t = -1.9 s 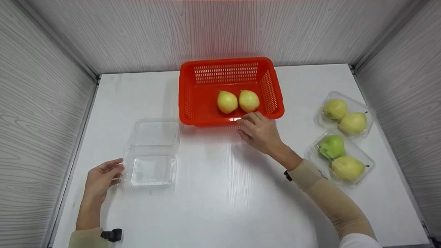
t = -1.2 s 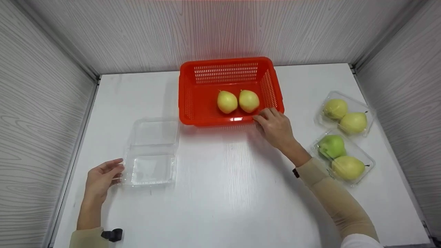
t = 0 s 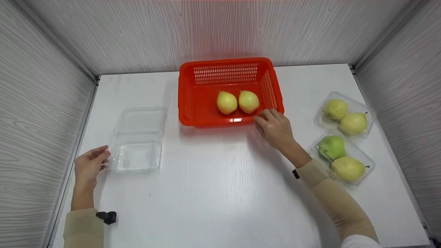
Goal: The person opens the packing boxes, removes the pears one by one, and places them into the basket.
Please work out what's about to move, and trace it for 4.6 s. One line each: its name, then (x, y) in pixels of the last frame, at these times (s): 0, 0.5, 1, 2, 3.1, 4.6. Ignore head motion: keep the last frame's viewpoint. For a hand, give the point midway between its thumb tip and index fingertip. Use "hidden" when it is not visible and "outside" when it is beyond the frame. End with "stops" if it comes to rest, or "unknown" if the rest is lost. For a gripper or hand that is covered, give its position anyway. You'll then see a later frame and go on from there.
empty clear plastic clamshell box: (138, 139) (134, 131) (130, 121) (127, 117) stops
left hand: (108, 147) (104, 138) (101, 128) (93, 117) (165, 113) (277, 135)
right hand: (251, 116) (251, 116) (251, 116) (251, 116) (254, 117) (351, 141)

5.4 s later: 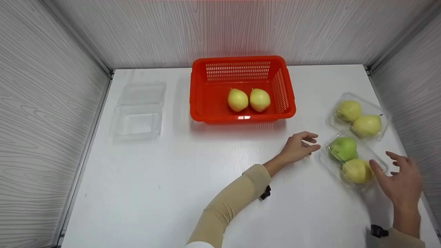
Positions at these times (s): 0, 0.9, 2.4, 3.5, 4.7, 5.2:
clear plastic box with a green and a yellow pear: (351, 161) (349, 159) (328, 156) (311, 153) (284, 153) (274, 152)
left hand: (316, 139) (321, 143) (300, 145) (283, 147) (256, 151) (246, 153)
right hand: (376, 154) (366, 156) (342, 149) (322, 144) (292, 142) (280, 141)

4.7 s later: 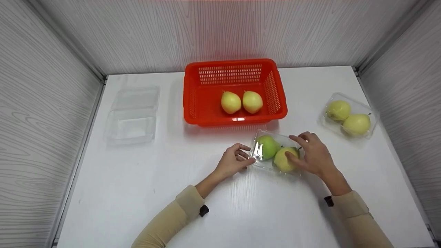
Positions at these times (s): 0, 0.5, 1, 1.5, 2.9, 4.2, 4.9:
clear plastic box with a green and a yellow pear: (277, 153) (267, 153) (259, 154) (251, 154) (245, 155) stops
left hand: (250, 152) (240, 155) (232, 157) (225, 158) (220, 161) stops
right hand: (284, 142) (273, 142) (264, 141) (256, 141) (251, 139) (235, 165) (225, 170)

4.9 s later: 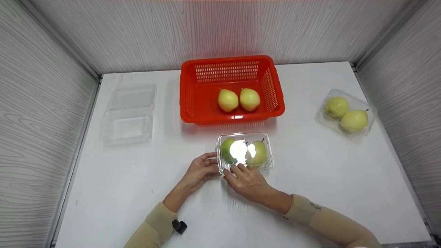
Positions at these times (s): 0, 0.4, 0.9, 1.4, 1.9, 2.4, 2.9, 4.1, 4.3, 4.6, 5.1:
right hand: (223, 169) (223, 167) (222, 170) (221, 168) (222, 168) (223, 166) (222, 165) (239, 164) (244, 163) (249, 162) (257, 161)

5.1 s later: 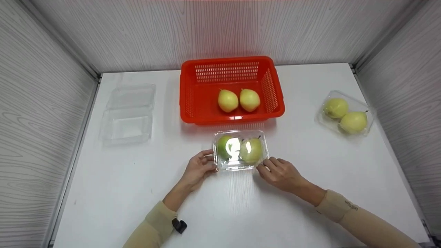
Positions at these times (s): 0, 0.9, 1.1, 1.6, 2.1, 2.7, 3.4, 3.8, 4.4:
left hand: (214, 155) (212, 159) (214, 164) (230, 171) (243, 169) (250, 165) stops

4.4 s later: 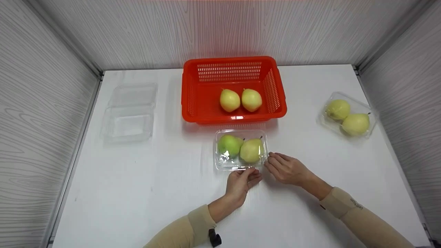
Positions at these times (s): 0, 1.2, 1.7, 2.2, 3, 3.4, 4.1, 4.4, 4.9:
left hand: (252, 166) (252, 166) (252, 166) (251, 166) (250, 165) (251, 166) (245, 164) (231, 162) (210, 157)
right hand: (264, 159) (264, 159) (264, 159) (263, 160) (262, 159) (263, 153) (265, 148) (265, 146) (266, 140)

